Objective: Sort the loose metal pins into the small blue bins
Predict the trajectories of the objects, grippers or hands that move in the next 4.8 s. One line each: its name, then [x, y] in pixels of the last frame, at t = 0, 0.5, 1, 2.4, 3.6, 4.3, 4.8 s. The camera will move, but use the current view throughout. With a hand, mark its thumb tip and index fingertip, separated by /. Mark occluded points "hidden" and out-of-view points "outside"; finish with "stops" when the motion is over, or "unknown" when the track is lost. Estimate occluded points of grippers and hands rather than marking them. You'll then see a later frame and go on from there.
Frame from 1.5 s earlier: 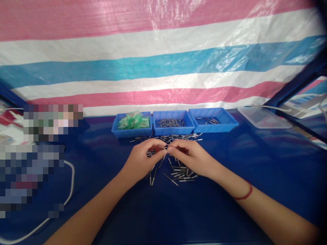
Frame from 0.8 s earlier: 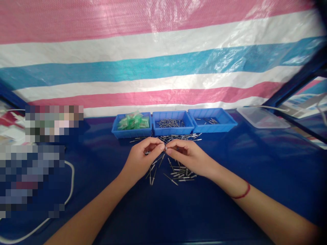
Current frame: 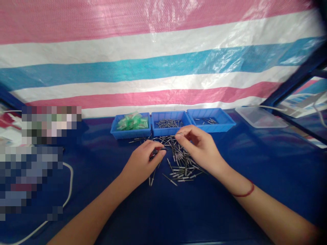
small metal pin: [178, 135] [198, 120] hidden hidden hidden hidden hidden
left hand: [165, 153]/[165, 151] [165, 162]/[162, 162] [163, 151]/[166, 151] [165, 151]/[166, 150] [162, 159]/[162, 157] [165, 152]/[165, 152] [163, 149]/[160, 147]
right hand: [179, 136]/[179, 137] [200, 122]/[198, 117] [166, 152]/[166, 158] [169, 149]/[171, 151] [189, 130]/[187, 124] [166, 152]/[163, 151] [163, 155]/[162, 159]

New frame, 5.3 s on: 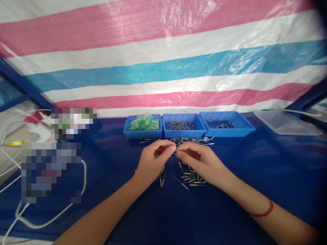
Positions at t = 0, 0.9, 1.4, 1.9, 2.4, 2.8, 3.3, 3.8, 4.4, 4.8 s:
small metal pin: [176, 150] [221, 118] hidden hidden hidden hidden hidden hidden hidden hidden
small metal pin: hidden hidden hidden [175, 153] [175, 154] [176, 152] [178, 148] [219, 118] hidden hidden
left hand: [174, 148]/[175, 147] [172, 158]/[170, 153] [171, 160]/[169, 161] [175, 157]/[176, 157] [175, 150]/[173, 146] [174, 150]/[175, 148] [174, 149]/[174, 150] [170, 161]/[167, 157] [170, 158]/[168, 159] [171, 159]/[168, 161]
right hand: [177, 154]/[176, 157] [222, 119]/[219, 116] [200, 134]/[196, 131] [178, 157]/[174, 157] [175, 158]/[174, 164] [176, 156]/[173, 157] [180, 151]/[181, 152] [220, 120]/[220, 117] [185, 149]/[182, 148] [179, 156]/[176, 156]

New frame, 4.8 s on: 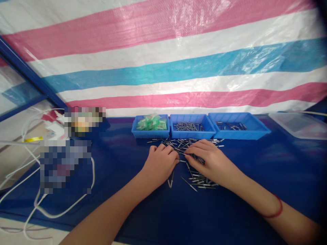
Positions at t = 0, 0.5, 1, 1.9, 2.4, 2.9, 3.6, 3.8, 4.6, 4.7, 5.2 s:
small metal pin: hidden [181, 159] [184, 151] [188, 153] [184, 150] hidden hidden hidden hidden hidden hidden
left hand: [179, 160]/[176, 161] [180, 159]/[177, 160] [184, 153]/[183, 152] [191, 158]/[189, 158] [188, 153]/[182, 151] [181, 162]/[178, 156] [179, 156]/[177, 157] [183, 152]/[183, 154] [183, 150]/[181, 146] [183, 149]/[182, 148] [183, 149]/[184, 148]

